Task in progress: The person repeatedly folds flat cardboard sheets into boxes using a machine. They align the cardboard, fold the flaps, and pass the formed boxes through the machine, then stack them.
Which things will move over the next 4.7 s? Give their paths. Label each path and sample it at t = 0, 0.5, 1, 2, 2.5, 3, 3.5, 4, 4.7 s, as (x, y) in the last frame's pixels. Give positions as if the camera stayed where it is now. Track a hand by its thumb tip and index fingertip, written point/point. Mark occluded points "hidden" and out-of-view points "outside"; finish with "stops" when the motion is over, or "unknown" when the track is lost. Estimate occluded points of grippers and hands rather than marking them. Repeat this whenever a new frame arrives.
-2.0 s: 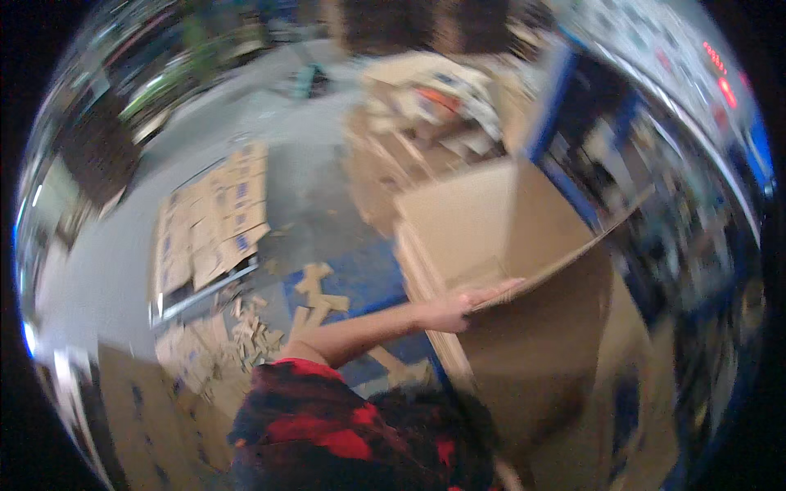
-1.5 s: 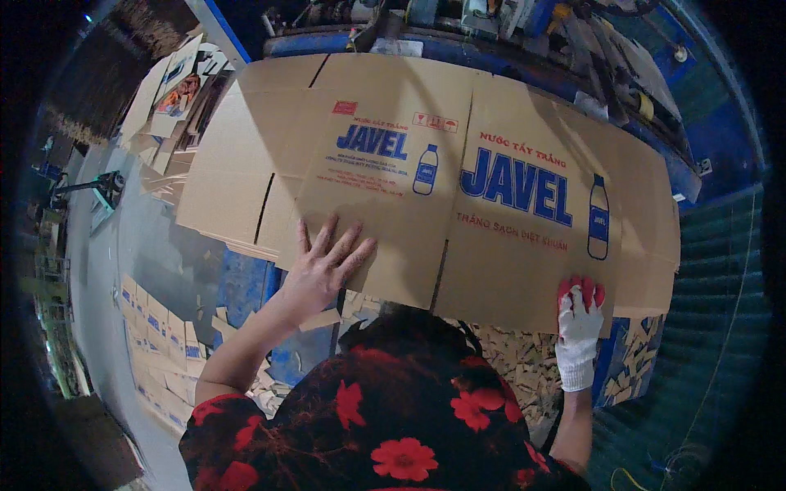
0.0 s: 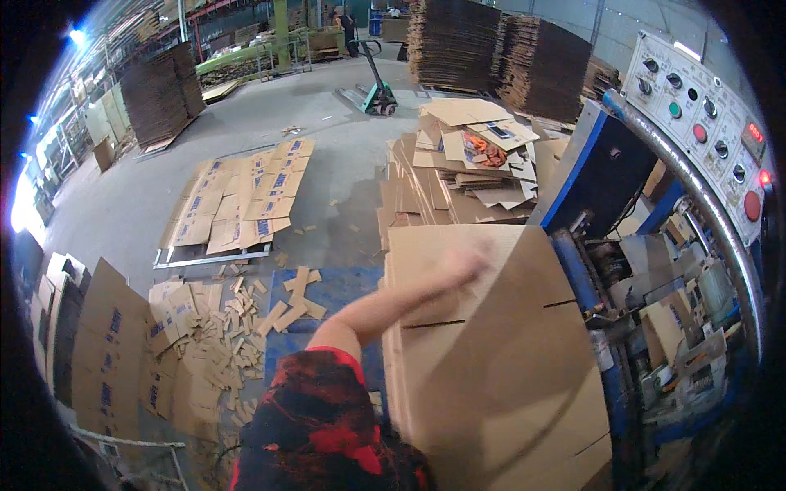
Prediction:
JAVEL cardboard box blank: (510, 411) (480, 444) outside (491, 482) outside (567, 468) (641, 403) hidden hidden
JAVEL cardboard box blank: hidden hidden hidden (461, 295) (461, 295) (461, 295) (461, 295) (497, 422) (492, 475)
left hand: (481, 275)/(485, 256) (407, 253)/(395, 230) (406, 229)/(404, 217) (406, 398)/(438, 409) (423, 404)/(455, 411) (462, 419)/(499, 415) (589, 373)/(615, 369) (419, 258)/(410, 234) (381, 297)/(406, 270)

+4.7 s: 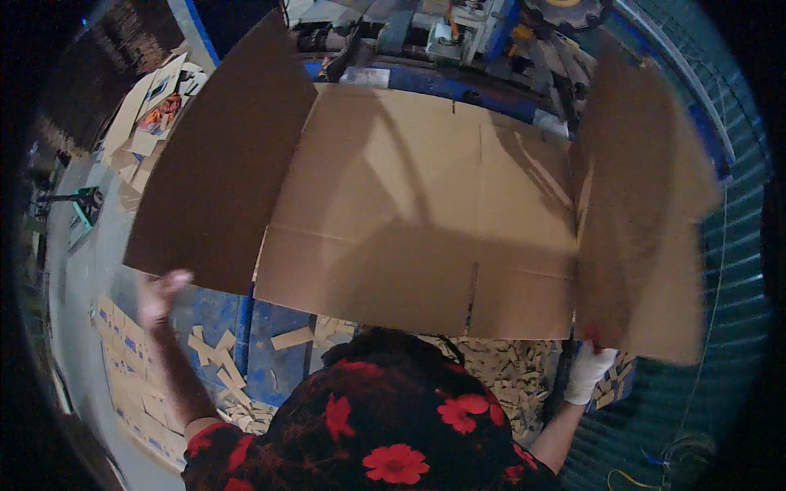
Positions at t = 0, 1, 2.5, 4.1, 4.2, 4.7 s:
JAVEL cardboard box blank: (418, 215) (446, 209) (453, 164) hidden hidden hidden
JAVEL cardboard box blank: hidden (241, 158) (241, 158) (372, 205) (368, 198) (418, 217)
left hand: (186, 268)/(174, 233) (313, 208)/(288, 168) (332, 235)/(352, 200) (190, 225)/(171, 230) (184, 225)/(174, 229) (270, 273)/(262, 240)
right hand: (590, 331)/(599, 320) (570, 261)/(579, 240) (534, 284)/(534, 251) (599, 283)/(610, 275) (608, 292)/(614, 284) (541, 333)/(540, 322)

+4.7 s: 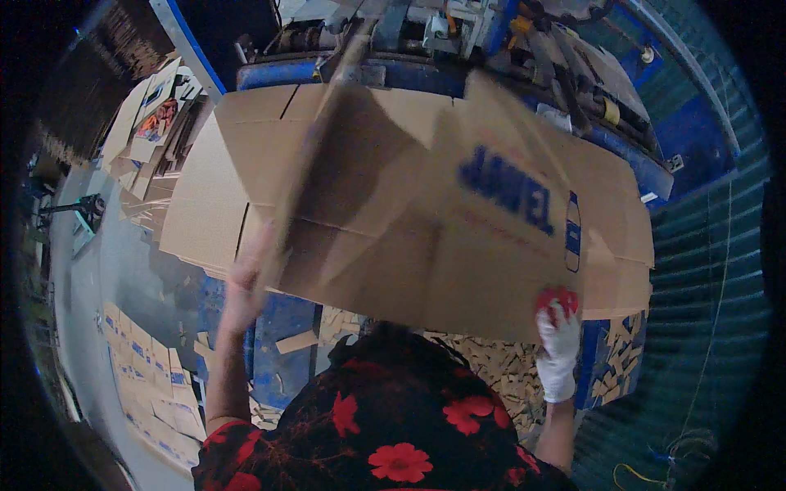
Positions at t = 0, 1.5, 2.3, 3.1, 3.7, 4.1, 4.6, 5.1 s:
JAVEL cardboard box blank: (418, 209) (438, 211) (429, 195) (425, 211) (438, 197) (456, 149) (445, 63) hidden
JAVEL cardboard box blank: (215, 184) (215, 184) (215, 184) (215, 184) (215, 184) (215, 184) (215, 184) (365, 177)
left hand: (272, 270)/(263, 237) (303, 201)/(281, 161) (322, 207)/(294, 162) (320, 201)/(294, 159) (320, 279)/(329, 237) (331, 214)/(350, 184) (379, 100)/(391, 71) (197, 212)/(168, 217)
right hand: (546, 324)/(544, 313) (570, 237)/(593, 226) (574, 241)/(592, 226) (566, 233)/(581, 220) (528, 335)/(530, 289) (544, 271)/(541, 237) (539, 141)/(534, 119) (586, 263)/(613, 248)

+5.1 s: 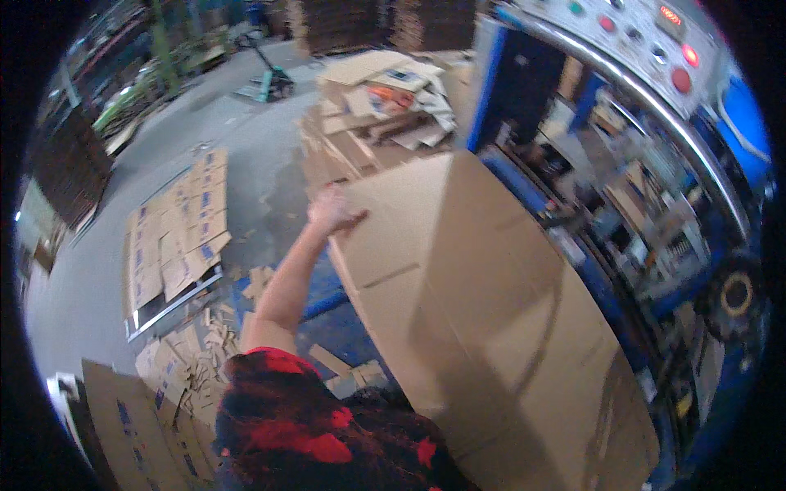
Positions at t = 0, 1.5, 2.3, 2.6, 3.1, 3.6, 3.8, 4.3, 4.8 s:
JAVEL cardboard box blank: (504, 331) (525, 398) (612, 319) (631, 257) hidden hidden hidden hidden hidden
JAVEL cardboard box blank: hidden (418, 228) (418, 228) (418, 228) (495, 358) (529, 414) (533, 404) (522, 400) (550, 387)
left hand: (369, 215)/(343, 188) (402, 363)/(439, 369) (527, 298)/(555, 290) (512, 241)/(532, 221) (335, 215)/(323, 199) (305, 156)/(314, 150) (345, 225)/(353, 212) (402, 373)/(439, 374) (434, 357)/(471, 346)
right hand: outside outside (602, 429)/(613, 412) (637, 418)/(655, 396) outside outside outside outside (512, 489)/(530, 475)

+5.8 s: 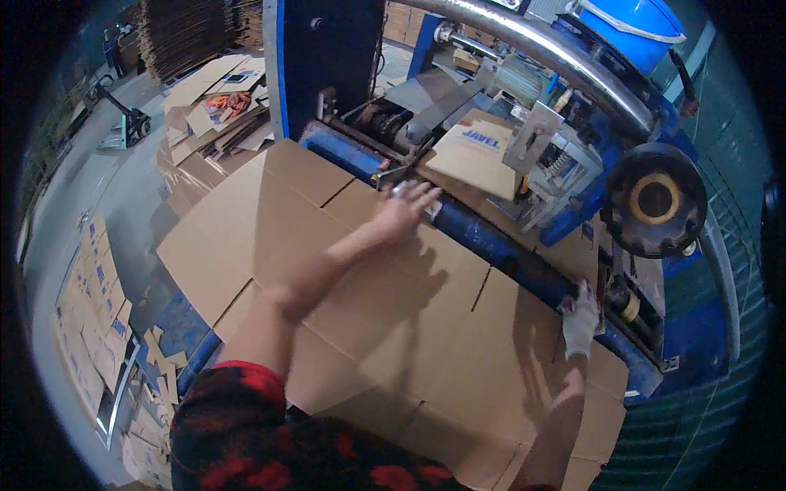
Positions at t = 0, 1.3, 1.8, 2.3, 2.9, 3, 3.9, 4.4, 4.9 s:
JAVEL cardboard box blank: (405, 331) (420, 384) (409, 374) (458, 321) (494, 184) (488, 158) hidden hidden hidden
JAVEL cardboard box blank: hidden hidden (395, 316) (395, 316) (395, 316) (395, 316) (438, 393) (423, 363) (430, 372)
left hand: (405, 220)/(422, 196) (219, 299)/(220, 276) (273, 377)/(308, 372) (334, 328)/(359, 301) (418, 213)/(435, 189) (358, 211)/(365, 185) (156, 230)/(156, 214) (295, 394)/(329, 390) (300, 367)/(323, 339)
right hand: (570, 310)/(585, 284) outside (454, 490)/(458, 483) (504, 434)/(506, 411) (573, 310)/(580, 291) (579, 332)/(593, 315) outside (468, 486)/(468, 481) outside

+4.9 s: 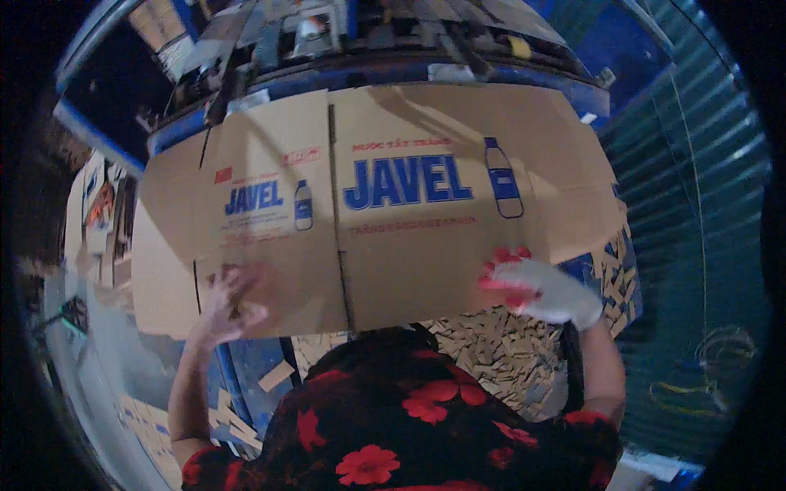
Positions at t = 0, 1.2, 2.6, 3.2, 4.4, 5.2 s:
JAVEL cardboard box blank: (362, 209) (365, 201) (346, 161) (332, 57) hidden hidden
JAVEL cardboard box blank: (166, 245) (166, 245) (166, 245) (166, 245) (346, 222) (342, 218)
left hand: (262, 295)/(257, 257) (264, 228)/(224, 206) (245, 267)/(248, 231) (282, 117)/(281, 88) (115, 335)/(107, 315) (259, 323)/(271, 293)
right hand: (517, 295)/(504, 276) (535, 144)/(521, 149) (455, 254)/(446, 210) (421, 92)/(422, 73) (599, 276)/(604, 265) (501, 284)/(497, 276)

